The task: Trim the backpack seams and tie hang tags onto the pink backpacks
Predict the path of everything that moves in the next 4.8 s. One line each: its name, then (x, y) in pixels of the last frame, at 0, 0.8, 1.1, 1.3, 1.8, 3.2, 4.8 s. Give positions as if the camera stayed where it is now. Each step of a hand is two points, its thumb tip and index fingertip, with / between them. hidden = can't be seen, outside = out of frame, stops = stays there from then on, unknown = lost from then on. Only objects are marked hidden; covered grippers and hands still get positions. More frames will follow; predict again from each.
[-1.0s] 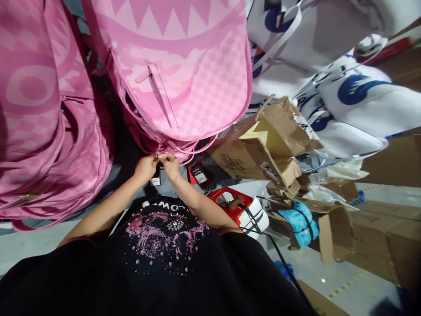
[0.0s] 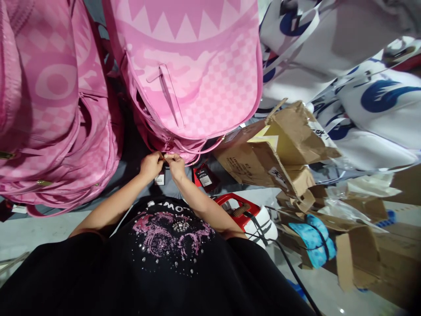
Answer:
black and red hang tag: (205, 178) (205, 178) (204, 177) (205, 180) (208, 182) hidden (283, 172)
left hand: (161, 160)/(164, 158) (160, 159)/(160, 157) (178, 176)/(178, 174) (195, 176)/(197, 175) (208, 173)/(203, 173) (209, 171)/(207, 162) (200, 178)/(197, 181)
right hand: (165, 155)/(167, 158) (164, 157)/(165, 160) (207, 161)/(207, 166) (203, 158)/(204, 163) (208, 162)/(208, 165) (218, 162)/(217, 164) (391, 158)/(380, 165)

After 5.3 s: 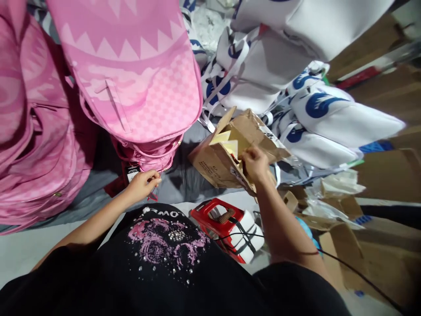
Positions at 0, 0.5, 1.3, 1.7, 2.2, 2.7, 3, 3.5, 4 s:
black hang tag with white label: hidden hidden hidden hidden (121, 160) (113, 164) (111, 169) (113, 150) hidden
left hand: (161, 180)/(158, 183) (127, 176)/(128, 179) (115, 154)/(119, 155) (126, 157)/(125, 159) (113, 153)/(114, 147) (112, 152)/(116, 149) (110, 155)/(115, 153) (118, 163)/(125, 163) (124, 161)/(128, 163)

